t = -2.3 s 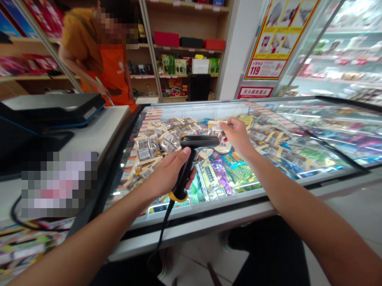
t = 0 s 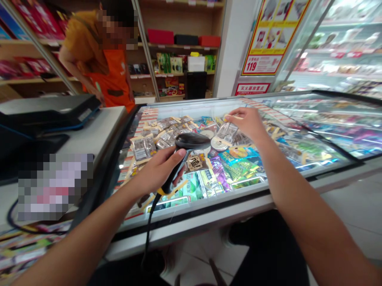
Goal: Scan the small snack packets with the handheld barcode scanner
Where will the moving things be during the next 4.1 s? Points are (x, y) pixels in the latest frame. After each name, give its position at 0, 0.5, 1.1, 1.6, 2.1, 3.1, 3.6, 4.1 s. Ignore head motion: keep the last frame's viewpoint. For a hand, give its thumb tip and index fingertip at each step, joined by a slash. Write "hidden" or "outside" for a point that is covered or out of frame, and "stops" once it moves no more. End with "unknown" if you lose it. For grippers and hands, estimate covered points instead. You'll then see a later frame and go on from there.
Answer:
black and yellow barcode scanner: (181, 156) (178, 153) (168, 145) (166, 145) (165, 143) (160, 141) (158, 140) (173, 150)
left hand: (189, 149)/(182, 167) (185, 145)/(180, 161) (170, 133)/(175, 154) (164, 131)/(175, 155) (166, 129)/(172, 150) (158, 125)/(168, 144) (154, 124)/(167, 147) (177, 137)/(177, 157)
right hand: (226, 117)/(229, 118) (227, 122)/(228, 118) (206, 136)/(200, 132) (210, 130)/(202, 127) (212, 129)/(204, 129) (218, 129)/(215, 123) (188, 129)/(192, 132) (214, 114)/(217, 115)

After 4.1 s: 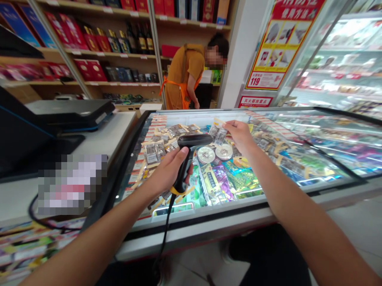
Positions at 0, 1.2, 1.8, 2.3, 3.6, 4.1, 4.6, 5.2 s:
black and yellow barcode scanner: (187, 156) (195, 160) (175, 144) (173, 145) (193, 163) (180, 149) (176, 149) (186, 157)
small clear and tan snack packet: (218, 131) (254, 126) hidden hidden hidden hidden hidden hidden
small clear and tan snack packet: hidden hidden hidden hidden (217, 139) (227, 154) stops
left hand: (193, 145)/(189, 163) (201, 152)/(193, 168) (174, 131)/(182, 148) (173, 132)/(180, 148) (205, 158)/(194, 170) (186, 139)/(182, 154) (181, 137)/(180, 152) (194, 148)/(188, 164)
right hand: (222, 125)/(225, 126) (255, 115)/(254, 116) (212, 142)/(211, 142) (197, 140)/(201, 139) (209, 133)/(210, 131) (221, 147)/(219, 147) (191, 127)/(198, 127) (211, 124)/(213, 117)

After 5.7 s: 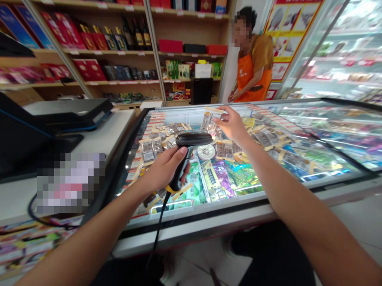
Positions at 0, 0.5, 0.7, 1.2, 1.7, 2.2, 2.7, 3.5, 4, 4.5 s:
black and yellow barcode scanner: (184, 155) (174, 146) (166, 141) (167, 143) (174, 148) (178, 152) (179, 153) (176, 148) stops
small clear and tan snack packet: (211, 123) (219, 131) hidden hidden hidden hidden hidden hidden hidden hidden
small clear and tan snack packet: hidden hidden hidden (190, 143) (204, 143) (207, 144) (208, 145) hidden hidden hidden
left hand: (191, 147)/(188, 161) (178, 136)/(177, 154) (168, 130)/(175, 146) (169, 131)/(174, 151) (179, 137)/(177, 155) (184, 139)/(181, 159) (186, 138)/(182, 158) (181, 135)/(182, 153) (178, 135)/(179, 153) (179, 136)/(179, 155)
right hand: (211, 120)/(215, 112) (222, 135)/(223, 121) (204, 137)/(202, 131) (194, 136)/(194, 138) (203, 125)/(204, 132) (202, 127)/(203, 133) (203, 128)/(204, 135) (190, 151)/(187, 143) (189, 149)/(184, 143) (187, 153)/(189, 139)

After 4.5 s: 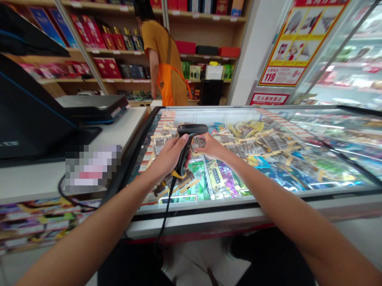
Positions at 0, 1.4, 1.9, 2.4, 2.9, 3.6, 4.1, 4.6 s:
black and yellow barcode scanner: (186, 145) (181, 142) (177, 138) (177, 138) (175, 140) (173, 138) (174, 137) (176, 142)
small clear and tan snack packet: (199, 142) (228, 129) hidden hidden hidden hidden hidden hidden
small clear and tan snack packet: hidden hidden hidden (191, 143) (199, 137) (220, 133) hidden hidden
left hand: (191, 133)/(189, 150) (184, 129)/(186, 147) (177, 124)/(183, 140) (177, 123)/(185, 137) (176, 126)/(181, 141) (172, 125)/(179, 139) (172, 125)/(180, 137) (174, 129)/(182, 142)
right hand: (194, 151)/(197, 138) (224, 134)/(232, 122) (190, 145)/(189, 138) (184, 150)/(191, 143) (199, 141)/(204, 134) (224, 129)/(224, 128) (190, 144)/(193, 132) (195, 147)/(198, 130)

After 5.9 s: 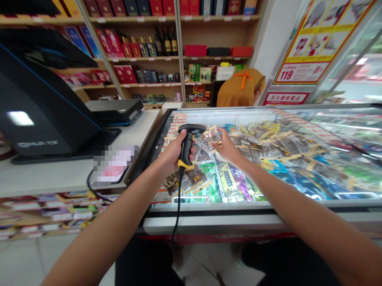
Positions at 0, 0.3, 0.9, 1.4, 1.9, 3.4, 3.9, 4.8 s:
small clear and tan snack packet: (212, 137) (214, 136) (258, 138) hidden hidden hidden hidden hidden
small clear and tan snack packet: hidden hidden hidden (203, 135) (217, 135) hidden hidden hidden
small clear and tan snack packet: hidden hidden hidden hidden hidden hidden (194, 170) (221, 135)
left hand: (184, 131)/(194, 142) (182, 130)/(192, 140) (178, 125)/(190, 136) (183, 128)/(192, 140) (187, 128)/(194, 142) (184, 124)/(191, 137) (183, 122)/(192, 135) (192, 126)/(198, 144)
right hand: (210, 144)/(214, 129) (210, 142)/(215, 127) (257, 132)/(261, 132) (200, 140)/(200, 131) (211, 139)/(218, 132) (263, 132)/(269, 132) (185, 178)/(189, 165) (214, 140)/(219, 136)

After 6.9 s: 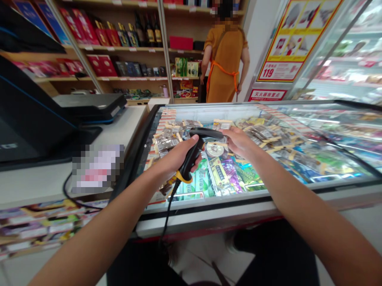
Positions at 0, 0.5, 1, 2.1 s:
black and yellow barcode scanner: (194, 149) (189, 142) (180, 136) (165, 127)
small clear and tan snack packet: (223, 130) (259, 112) hidden hidden
left hand: (204, 134)/(203, 151) (193, 126)/(196, 145) (181, 120)/(187, 138) (156, 107)/(173, 123)
right hand: (217, 131)/(220, 129) (262, 110)/(263, 108) (263, 118)/(259, 117) (176, 164)/(179, 150)

